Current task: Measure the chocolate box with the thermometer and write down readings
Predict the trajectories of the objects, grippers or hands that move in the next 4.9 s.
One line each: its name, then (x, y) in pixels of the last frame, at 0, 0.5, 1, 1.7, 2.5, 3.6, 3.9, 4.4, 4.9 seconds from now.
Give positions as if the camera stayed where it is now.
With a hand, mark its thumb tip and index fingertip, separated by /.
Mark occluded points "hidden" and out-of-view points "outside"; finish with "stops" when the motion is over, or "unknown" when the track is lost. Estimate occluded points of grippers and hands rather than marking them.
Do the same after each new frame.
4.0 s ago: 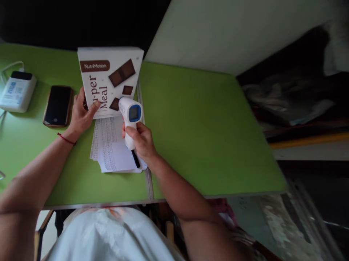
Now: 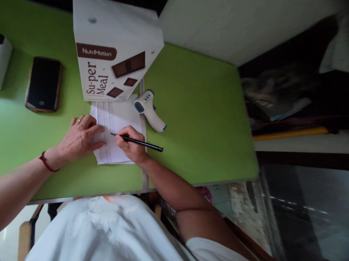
white and blue infrared thermometer: (149, 110) (149, 110) (149, 110) (149, 110) (149, 110) (149, 110) (149, 110) (144, 108) (130, 117)
black pen: (137, 142) (136, 143) (137, 143) (139, 143) (141, 143) (142, 144) (128, 138) (120, 145) (120, 145)
right hand: (116, 136)/(119, 139) (115, 136)/(119, 139) (116, 135)/(119, 139) (117, 135)/(120, 139) (120, 134)/(123, 138) (125, 129)/(122, 130) (133, 125)/(121, 121) (139, 117)/(146, 110) (130, 128)/(121, 129)

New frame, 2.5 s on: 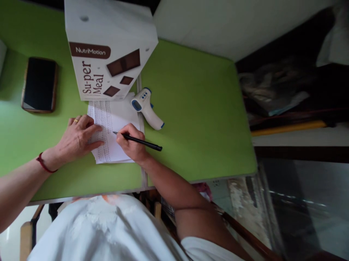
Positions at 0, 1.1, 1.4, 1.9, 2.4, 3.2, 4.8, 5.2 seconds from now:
white chocolate meal box: (107, 50) (107, 50) (107, 50) hidden hidden (112, 68) (108, 56) (109, 53)
white and blue infrared thermometer: (147, 109) (147, 109) (147, 109) (142, 106) (126, 116) (125, 114) (120, 110) (130, 108)
black pen: (139, 141) (139, 143) (125, 137) (117, 145) stops
right hand: (117, 133)/(121, 137) (123, 128)/(120, 129) (131, 124)/(119, 120) (137, 115)/(144, 108) (127, 127)/(119, 128) (126, 126)/(123, 120) (117, 123)/(119, 124) (127, 123)/(127, 116)

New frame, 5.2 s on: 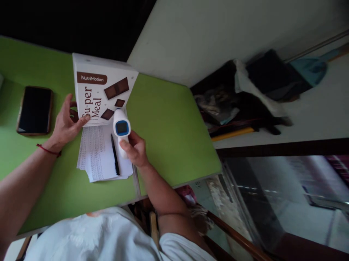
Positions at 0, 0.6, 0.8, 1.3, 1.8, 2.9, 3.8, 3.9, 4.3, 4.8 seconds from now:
white and blue infrared thermometer: (122, 130) (130, 129) (133, 134) stops
black pen: (115, 154) (115, 154) (118, 157) (131, 146) (128, 157) (128, 158) (128, 159) (128, 159) (132, 158) (132, 157)
left hand: (91, 117)/(77, 96) (80, 109)/(69, 102) (85, 123)/(78, 123) (107, 176)/(108, 168) (106, 174)/(110, 169) stops
right hand: (120, 141)/(119, 134) (126, 138)/(132, 129) (113, 150)/(117, 145) (124, 148)/(127, 134) (111, 154)/(112, 152) (109, 153)/(113, 156) (110, 152)/(114, 156) (110, 152)/(114, 156) (113, 152)/(116, 156) (113, 152)/(117, 156)

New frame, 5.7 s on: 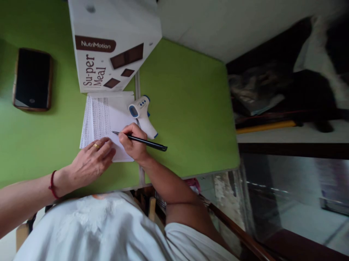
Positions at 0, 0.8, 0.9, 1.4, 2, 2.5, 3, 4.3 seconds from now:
white chocolate meal box: (112, 43) (108, 42) (107, 39) (107, 40) (120, 57) (121, 55) hidden (103, 19)
white and blue infrared thermometer: (142, 115) (139, 111) (138, 110) (134, 117) (127, 115) (127, 115) (127, 116) (144, 113)
black pen: (140, 141) (118, 139) (118, 139) (118, 139) (118, 139) (118, 139) (118, 139) (116, 115)
stack of paper sheets: (109, 125) (109, 125) (109, 125) (109, 125) (109, 125) (109, 125) (109, 125) (106, 115)
left hand: (110, 156)/(113, 151) (91, 85)/(74, 52) (95, 88)/(77, 55) (92, 82)/(88, 73) (100, 100)/(90, 78) (100, 100)/(91, 77) unknown
right hand: (119, 133)/(122, 137) (130, 120)/(141, 106) (130, 121)/(141, 110) (126, 129)/(125, 128) (123, 124)/(118, 128) (122, 124)/(118, 127) (121, 125)/(119, 129) (105, 138)/(108, 118)

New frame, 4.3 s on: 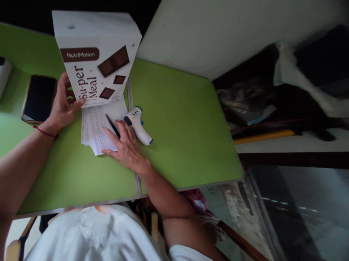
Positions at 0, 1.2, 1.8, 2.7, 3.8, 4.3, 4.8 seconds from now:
white chocolate meal box: (98, 58) (105, 71) stops
black pen: (113, 127) (126, 143) (129, 144) (126, 145) (128, 144) stops
left hand: (89, 103)/(75, 76) (104, 160)/(110, 158) (104, 161)/(106, 157) stops
right hand: (103, 148)/(106, 130) (119, 140)/(119, 129) (108, 141)/(109, 142) (107, 141)/(108, 143) (109, 140)/(110, 142) stops

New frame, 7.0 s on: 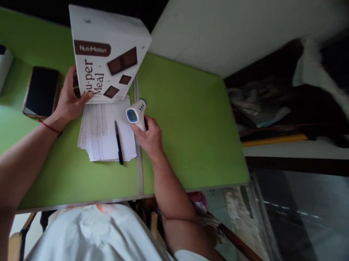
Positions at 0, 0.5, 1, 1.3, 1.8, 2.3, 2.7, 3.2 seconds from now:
white chocolate meal box: hidden (116, 74) (117, 73) (117, 73) (117, 75) (101, 56) (102, 58) (102, 59)
white and blue infrared thermometer: (137, 115) (123, 124) (121, 125) (122, 125) (122, 126) (137, 114) (138, 117) (141, 121)
right hand: (133, 126)/(137, 122) (117, 134)/(115, 133) (115, 134)/(115, 134) (115, 135)/(114, 133) (115, 137)/(114, 134) (130, 124)/(138, 115) (132, 125)/(142, 116) (123, 134)/(115, 125)

